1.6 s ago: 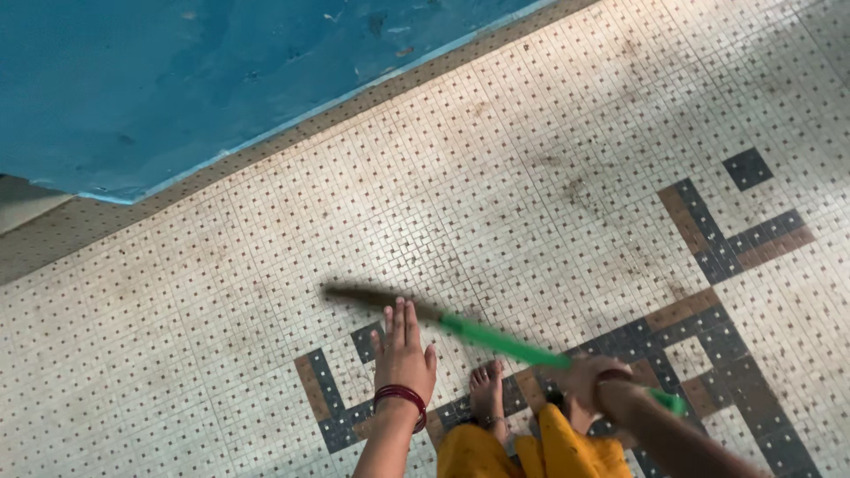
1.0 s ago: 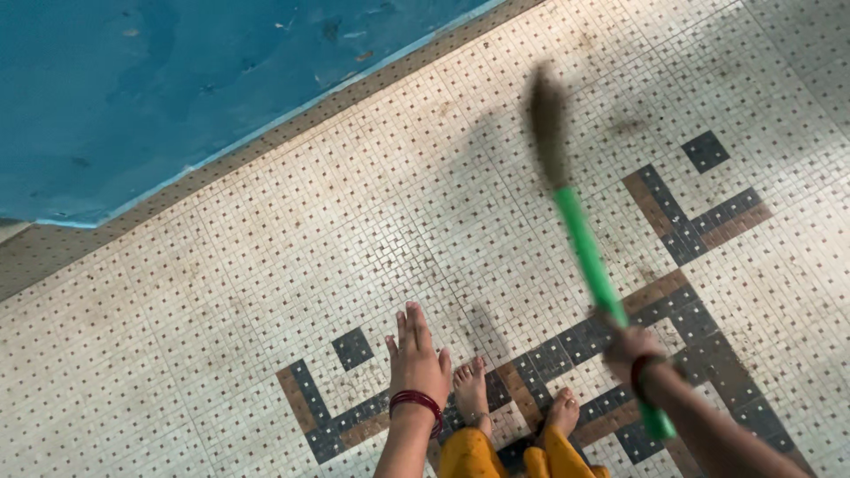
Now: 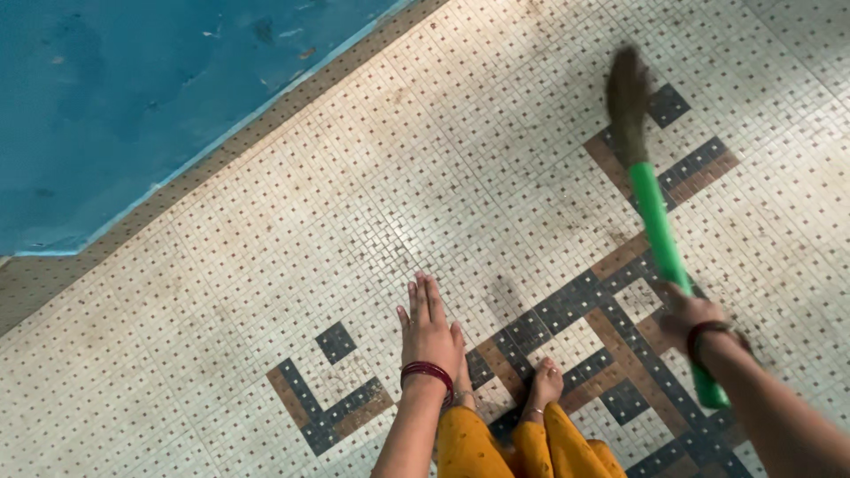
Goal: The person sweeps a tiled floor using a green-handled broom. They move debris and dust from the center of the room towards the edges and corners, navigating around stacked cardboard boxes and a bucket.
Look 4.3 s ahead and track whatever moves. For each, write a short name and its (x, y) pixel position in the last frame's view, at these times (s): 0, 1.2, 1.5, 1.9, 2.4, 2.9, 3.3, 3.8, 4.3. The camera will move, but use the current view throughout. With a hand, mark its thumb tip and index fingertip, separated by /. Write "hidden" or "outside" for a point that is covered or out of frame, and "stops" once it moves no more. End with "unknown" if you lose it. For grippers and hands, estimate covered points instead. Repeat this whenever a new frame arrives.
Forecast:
green-handled grass broom: (655, 219) (655, 252) (551, 393) (648, 345) (618, 320) (632, 440) (721, 304) (696, 396) (735, 313)
left hand: (455, 323)/(426, 279) (527, 330)/(500, 281) (532, 335)/(504, 286) (554, 342)/(523, 291) (568, 342)/(541, 291) (564, 348)/(541, 297) (592, 350)/(577, 294) (580, 342)/(574, 287) (566, 282)/(576, 230)
right hand: (673, 319)/(655, 289) (710, 376)/(683, 343) (652, 434)/(625, 417) (741, 429)/(740, 417) (738, 452)/(707, 429) outside/(740, 471) (777, 425)/(775, 427) outside outside/(737, 449)

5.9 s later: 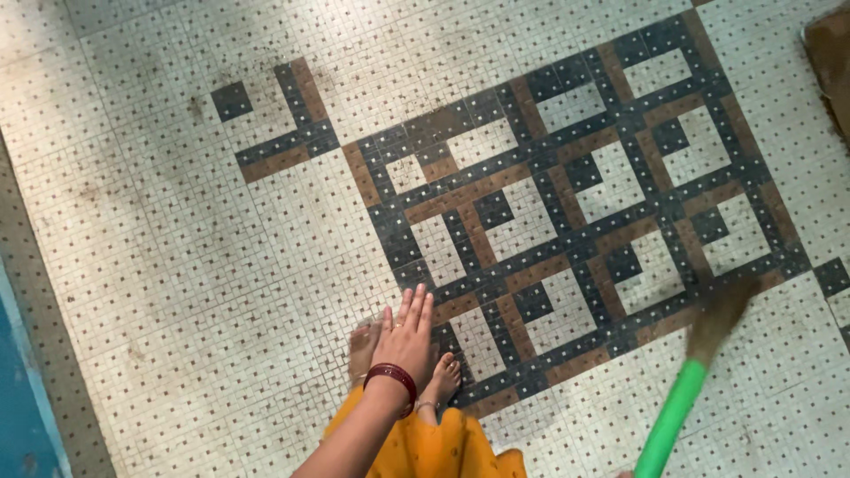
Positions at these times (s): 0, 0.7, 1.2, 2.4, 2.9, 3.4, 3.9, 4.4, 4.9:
green-handled grass broom: hidden (487, 338) (422, 229) (492, 255) (393, 192) (423, 327) (332, 216) (428, 356) (407, 368)
left hand: (436, 345)/(425, 294) (318, 304)/(318, 254) (282, 260)/(287, 212) (249, 271)/(258, 227) (217, 229)/(239, 190) (222, 223)/(249, 185) (216, 247)/(243, 205) (214, 269)/(239, 224) (171, 274)/(193, 233)

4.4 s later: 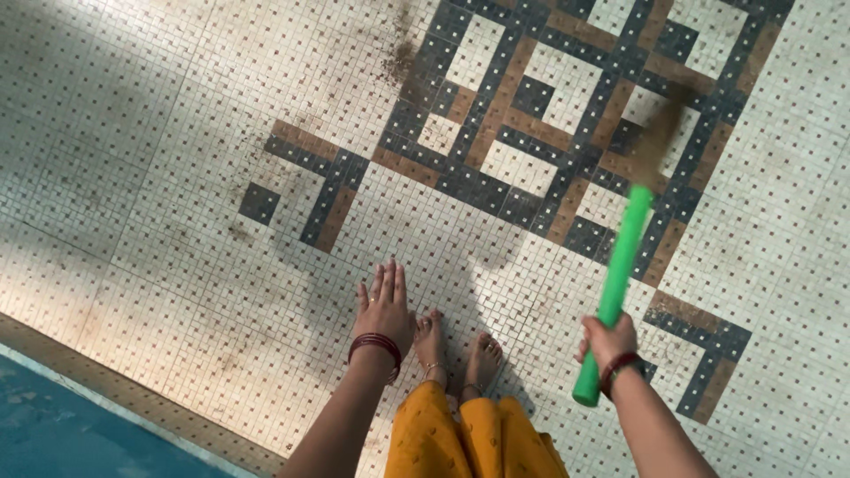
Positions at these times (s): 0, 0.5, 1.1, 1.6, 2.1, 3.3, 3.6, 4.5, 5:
green-handled grass broom: (630, 234) (614, 260) (533, 193) (562, 303) (408, 225) (404, 281) (553, 366) (367, 279) (649, 351)
left hand: (413, 312)/(397, 265) (385, 345)/(367, 304) (345, 332)/(320, 292) (333, 335)/(315, 291) (317, 316)/(301, 275) (325, 317)/(313, 275) (330, 316)/(321, 273) (298, 307)/(282, 263) (376, 299)/(367, 255)
right hand: (581, 317)/(591, 317) (562, 319)/(562, 321) (548, 296)/(562, 271) (510, 372)/(526, 372) (442, 333)/(458, 303) (427, 411)/(455, 363) (462, 421)/(491, 424) (360, 405)/(393, 368) (577, 360)/(587, 369)

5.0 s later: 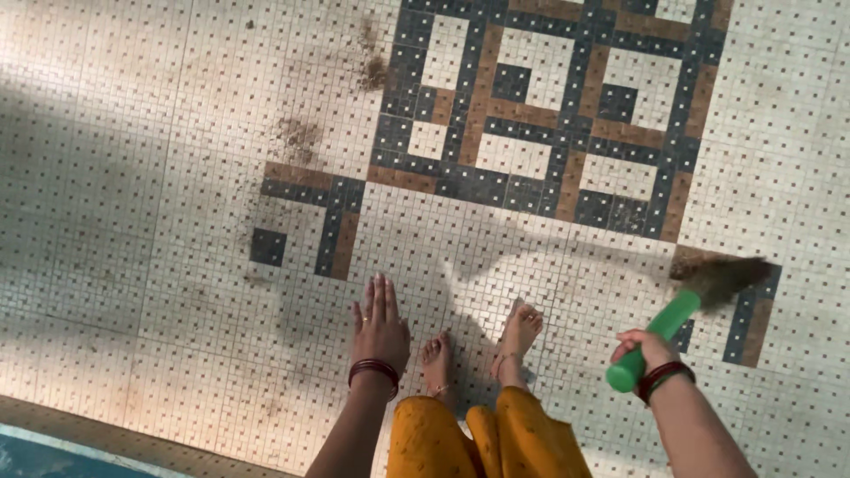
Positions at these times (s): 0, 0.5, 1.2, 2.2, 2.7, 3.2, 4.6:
green-handled grass broom: (681, 309) (517, 190) (754, 250) (605, 92) (746, 139) (535, 19) outside
left hand: (403, 320)/(385, 278) (446, 272)/(431, 232) (458, 230)/(445, 191) (381, 163)/(387, 117) (430, 116)/(412, 73) (476, 104)/(453, 60) (476, 16)/outside
right hand: (612, 333)/(624, 340) (550, 289)/(560, 268) (693, 274)/(688, 289) (597, 211)/(610, 219) (667, 160)/(679, 164) (580, 104)/(588, 82) (593, 60)/(599, 50)

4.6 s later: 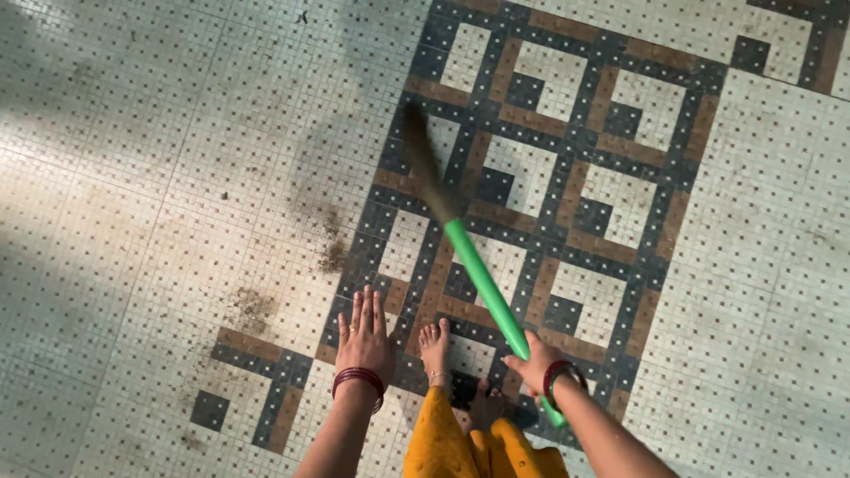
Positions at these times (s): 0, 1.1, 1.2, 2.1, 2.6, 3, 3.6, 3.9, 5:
green-handled grass broom: (471, 262) (607, 233) (569, 211) (707, 237) (552, 159) (488, 164) (704, 205) (616, 129) (715, 141)
left hand: (393, 336)/(373, 292) (405, 283)/(390, 239) (407, 281)/(393, 237) (457, 262)/(422, 229) (471, 249)/(433, 225) (472, 238)/(436, 214) (451, 185)/(418, 159) (420, 156)/(386, 133) (410, 113)/(373, 95)
right hand: (509, 360)/(521, 337) (556, 312)/(561, 316) (544, 301)/(552, 304) (631, 294)/(635, 300) (571, 255)/(579, 241) (582, 252)/(578, 219) (633, 239)/(642, 243) (580, 217)/(589, 217) (634, 171)/(632, 171)

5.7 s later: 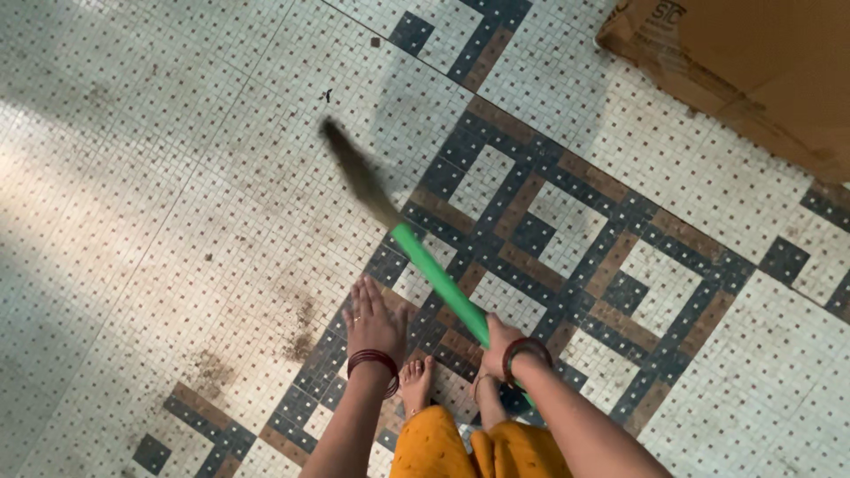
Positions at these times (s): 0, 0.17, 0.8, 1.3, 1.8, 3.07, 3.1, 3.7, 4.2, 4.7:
green-handled grass broom: (421, 256) (438, 248) (747, 321) (550, 204) (565, 170) (413, 229) (400, 230) (550, 86) (423, 107) (554, 92)
left hand: (403, 305)/(366, 278) (401, 303)/(364, 278) (432, 292)/(396, 267) (437, 281)/(399, 258) (419, 262)/(380, 243) (351, 234)/(316, 222) (351, 234)/(316, 222) (379, 207)/(344, 195) (387, 188)/(350, 189) (404, 155)/(366, 156)
right hand: (490, 352)/(493, 320) (520, 373)/(522, 333) (690, 336)/(679, 350) (537, 295)/(555, 284) (567, 291)/(581, 280) (455, 343)/(464, 319) (450, 332)/(456, 308) (532, 185)/(551, 197) (500, 160)/(507, 143) (524, 189)/(543, 183)

